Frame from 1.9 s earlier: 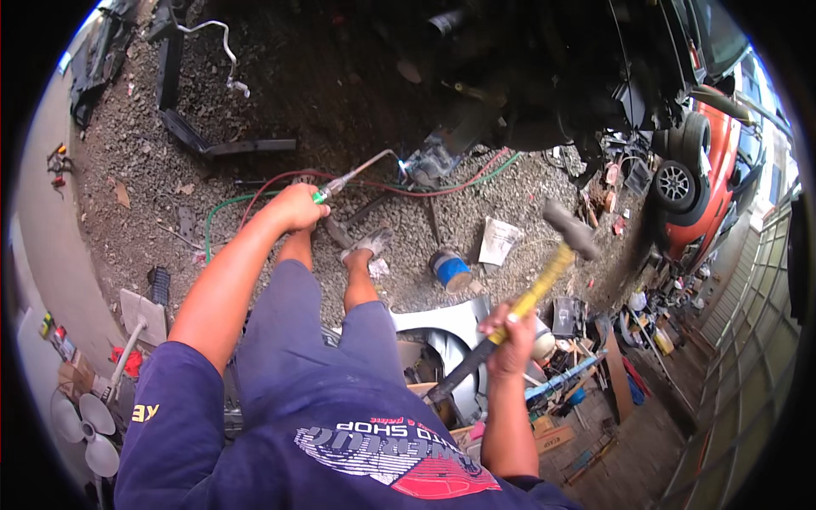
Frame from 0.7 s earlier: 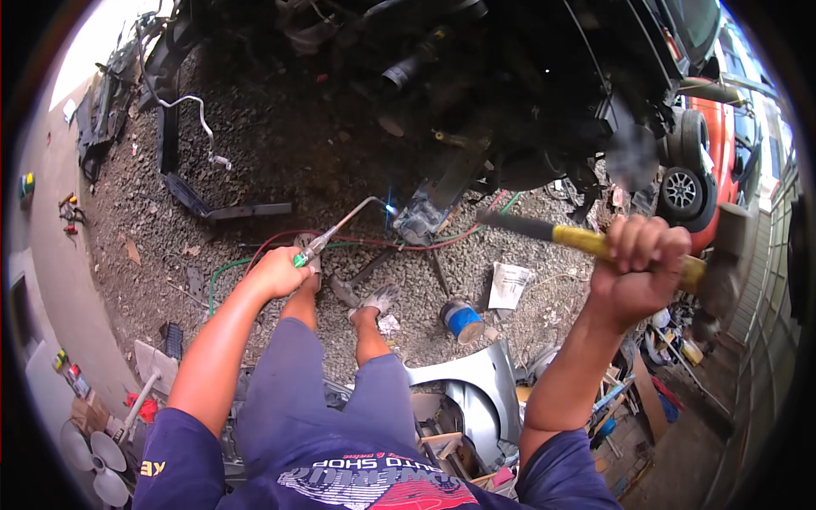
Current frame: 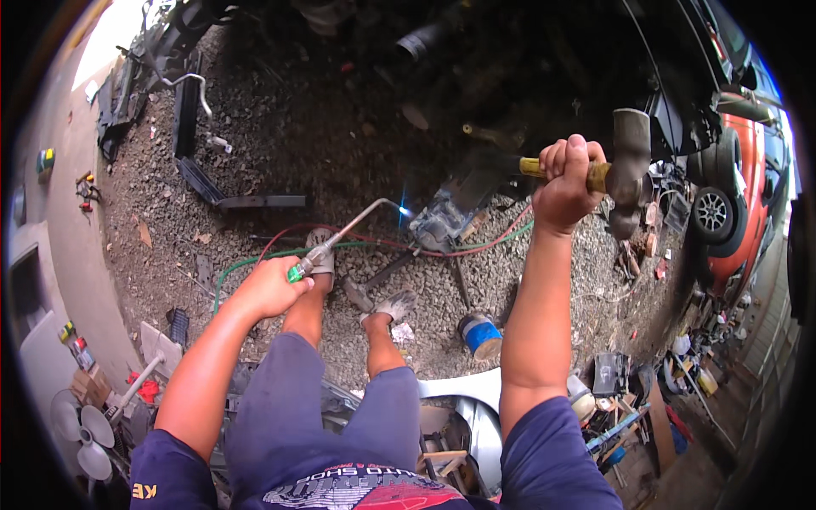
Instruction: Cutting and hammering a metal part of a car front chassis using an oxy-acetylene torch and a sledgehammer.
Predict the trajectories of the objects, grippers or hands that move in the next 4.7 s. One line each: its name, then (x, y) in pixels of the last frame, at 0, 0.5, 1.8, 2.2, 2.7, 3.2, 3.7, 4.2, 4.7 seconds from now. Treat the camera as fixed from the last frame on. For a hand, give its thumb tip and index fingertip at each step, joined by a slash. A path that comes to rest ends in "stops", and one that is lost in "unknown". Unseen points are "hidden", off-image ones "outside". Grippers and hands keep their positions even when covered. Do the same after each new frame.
oxy-acetylene torch with green handle: (316, 255) (324, 264) (333, 260) (336, 257) (332, 261) (331, 264) (332, 258) (334, 257) (330, 264)
hammer with yellow and black handle: (580, 175) (516, 380) (472, 428) (469, 428) stops
left hand: (311, 285)/(301, 280) (322, 293)/(308, 291) (326, 288)/(315, 284) (329, 286)/(319, 284) (324, 289)/(314, 288) (325, 294)/(315, 292) (326, 288)/(316, 286) (328, 285)/(318, 284) (326, 291)/(314, 292)
right hand: (574, 135)/(574, 164) (498, 378)/(506, 376) (466, 438)/(473, 436) (464, 436)/(471, 434) (461, 434)/(467, 431) stops

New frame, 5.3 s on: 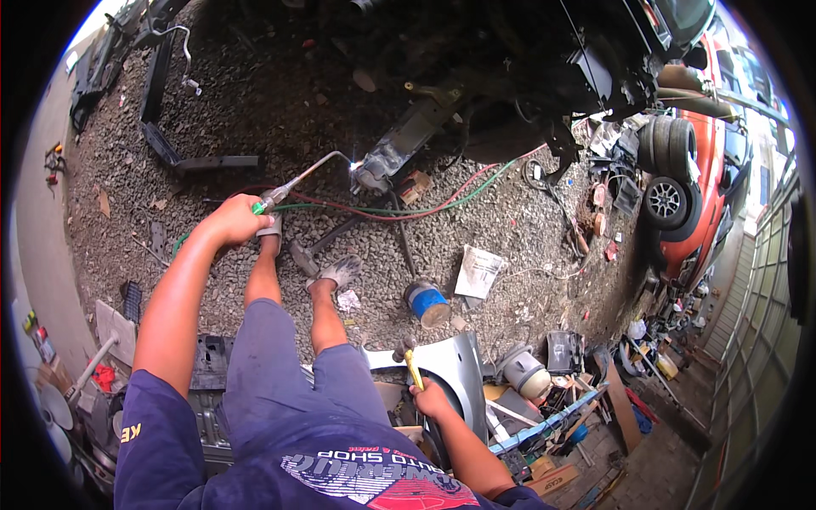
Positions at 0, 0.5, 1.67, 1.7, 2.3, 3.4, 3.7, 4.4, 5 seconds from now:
oxy-acetylene torch with green handle: (277, 195) (278, 193) (203, 212) (202, 213) (203, 211) (196, 208) (204, 200) (214, 200) (216, 205)
hammer with yellow and black handle: (418, 380) (427, 375) outside outside outside (266, 133) hidden hidden outside
left hand: (270, 223)/(260, 224) (271, 220)/(260, 219) (203, 235)/(205, 240) (202, 235)/(204, 239) (201, 228)/(202, 226) (198, 227)/(200, 233) (205, 221)/(207, 223) (213, 221)/(215, 223) (214, 224)/(214, 225)
right hand: (411, 387)/(417, 386) (420, 385)/(429, 382) outside outside (206, 12)/(214, 0) (257, 148)/(273, 134) unknown

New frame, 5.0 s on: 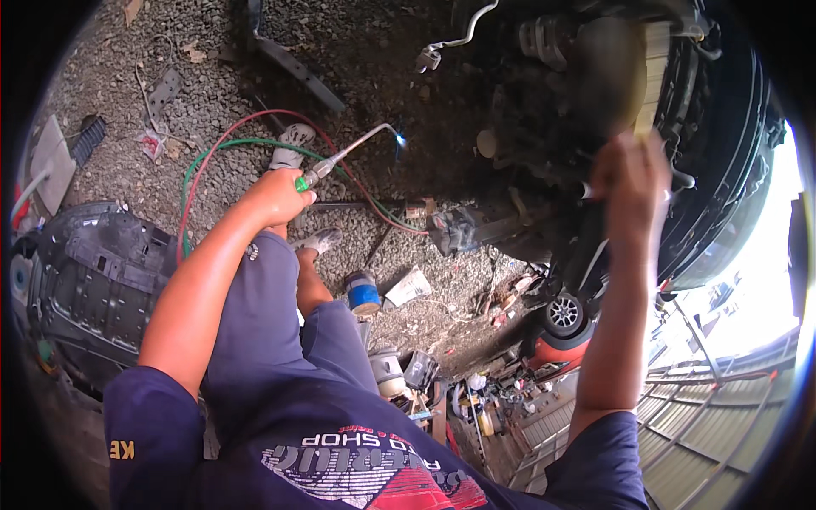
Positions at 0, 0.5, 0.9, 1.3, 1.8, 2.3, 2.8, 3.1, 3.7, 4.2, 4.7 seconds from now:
oxy-acetylene torch with green handle: (320, 170) (321, 177) (325, 171) (332, 179) (342, 182) (360, 178) (332, 183) (341, 189) (342, 192) (358, 190) (341, 189)
hammer with yellow and black handle: (637, 143) (508, 203) (584, 149) (579, 135) (498, 199) (488, 263) (627, 114) (519, 220) (498, 235) (500, 249) (668, 122)
left hand: (309, 193)/(302, 186) (314, 206)/(301, 202) (313, 195)/(304, 186) (322, 208)/(308, 204) (329, 208)/(316, 201) (345, 207)/(333, 199) (320, 204)/(307, 196) (325, 216)/(314, 207) (327, 216)/(314, 209) (342, 218)/(332, 207) (329, 216)/(316, 207)
right hand: (622, 125)/(614, 141) (496, 204)/(502, 210) (569, 136)/(568, 135) (569, 124)/(564, 145) (485, 195)/(497, 208) (484, 266)/(491, 267) (617, 97)/(600, 102) (506, 220)/(515, 233) (487, 231)/(489, 247) (492, 250)/(502, 243) (663, 91)/(649, 102)

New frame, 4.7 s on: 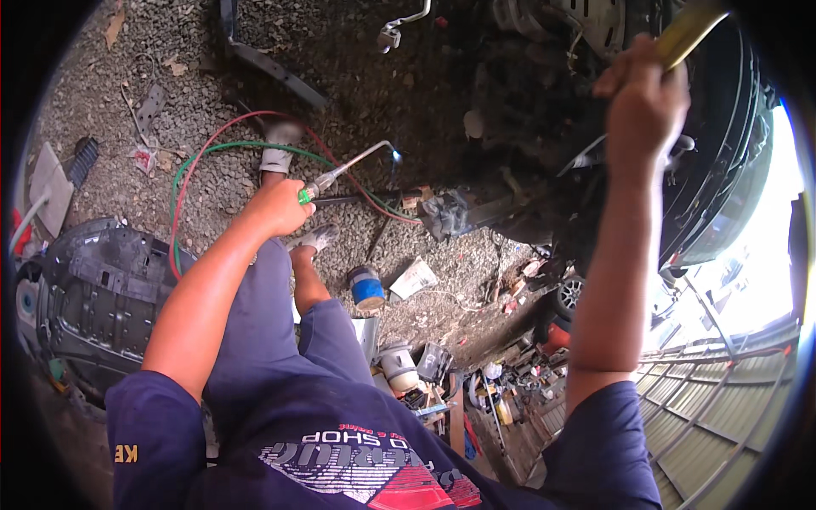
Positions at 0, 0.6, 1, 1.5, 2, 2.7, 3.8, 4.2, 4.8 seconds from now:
oxy-acetylene torch with green handle: (323, 181) (322, 185) (311, 195) (364, 213) (383, 225) (388, 218) (389, 205) (392, 213) (388, 212)
hammer with yellow and black handle: (650, 70) (624, 58) (485, 210) (440, 365) (359, 383) (355, 357) (342, 341) (341, 335) (345, 343)
left hand: (312, 209)/(299, 201) (311, 211)/(299, 203) (298, 224)/(290, 217) (344, 238)/(331, 230) (363, 247)/(352, 247) (369, 241)/(357, 239) (369, 227)/(355, 222) (374, 234)/(364, 229) (369, 233)/(359, 228)
right hand: (640, 37)/(626, 52) (611, 32)/(594, 52) (472, 205)/(474, 227) (435, 364)/(437, 362) (354, 386)/(353, 385) (352, 360)/(349, 359) (336, 347)/(334, 346) (337, 339)/(337, 338) (340, 348)/(337, 346)

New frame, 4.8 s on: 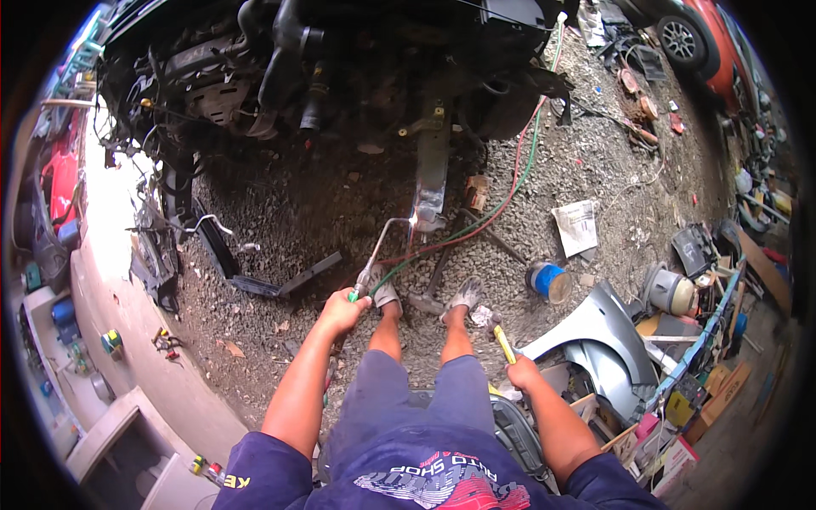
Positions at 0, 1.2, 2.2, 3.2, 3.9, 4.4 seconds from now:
oxy-acetylene torch with green handle: (363, 278) (339, 317) (328, 322) (340, 316) (358, 288) (368, 279)
hammer with yellow and black handle: (511, 358) (345, 190) (374, 196) (414, 217) (566, 373) (592, 400)
left hand: (369, 299)/(362, 304) (348, 330)/(348, 335) (336, 337)/(336, 338) (350, 333)/(348, 338) (369, 312)/(361, 314) (379, 300)/(366, 302)
right hand: (505, 367)/(511, 366) (348, 194)/(326, 180) (375, 203)/(359, 182) (410, 227)/(410, 208) (565, 387)/(576, 380) (586, 414)/(591, 418)

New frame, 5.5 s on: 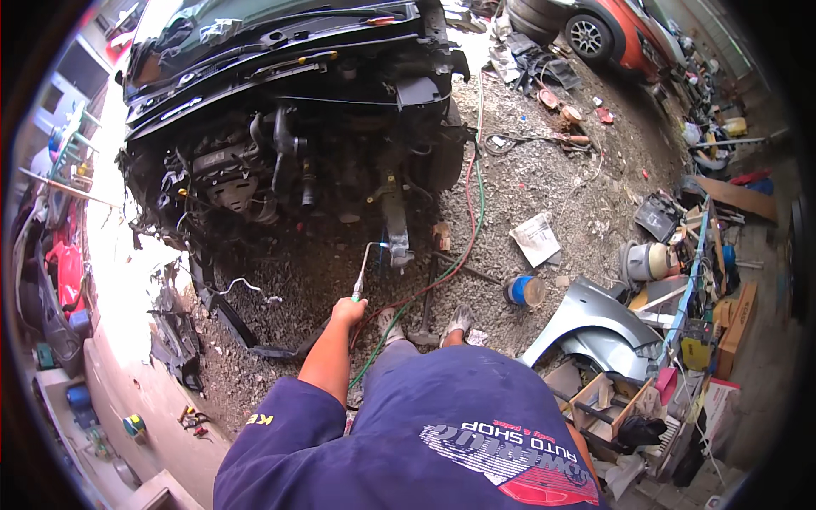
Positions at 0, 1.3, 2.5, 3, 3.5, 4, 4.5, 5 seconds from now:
oxy-acetylene torch with green handle: (358, 286) (364, 285) (369, 281) (367, 283) (369, 284) (358, 287) (369, 283) (376, 258)
hammer with yellow and black handle: hidden hidden hidden hidden hidden (535, 358) (543, 358) (540, 272)
left hand: (367, 301)/(358, 310) (372, 300)/(362, 308) (376, 296)/(365, 301) (374, 298)/(363, 303) (378, 296)/(366, 302) (369, 304)/(354, 309) (378, 300)/(365, 309) (390, 262)/(385, 271)

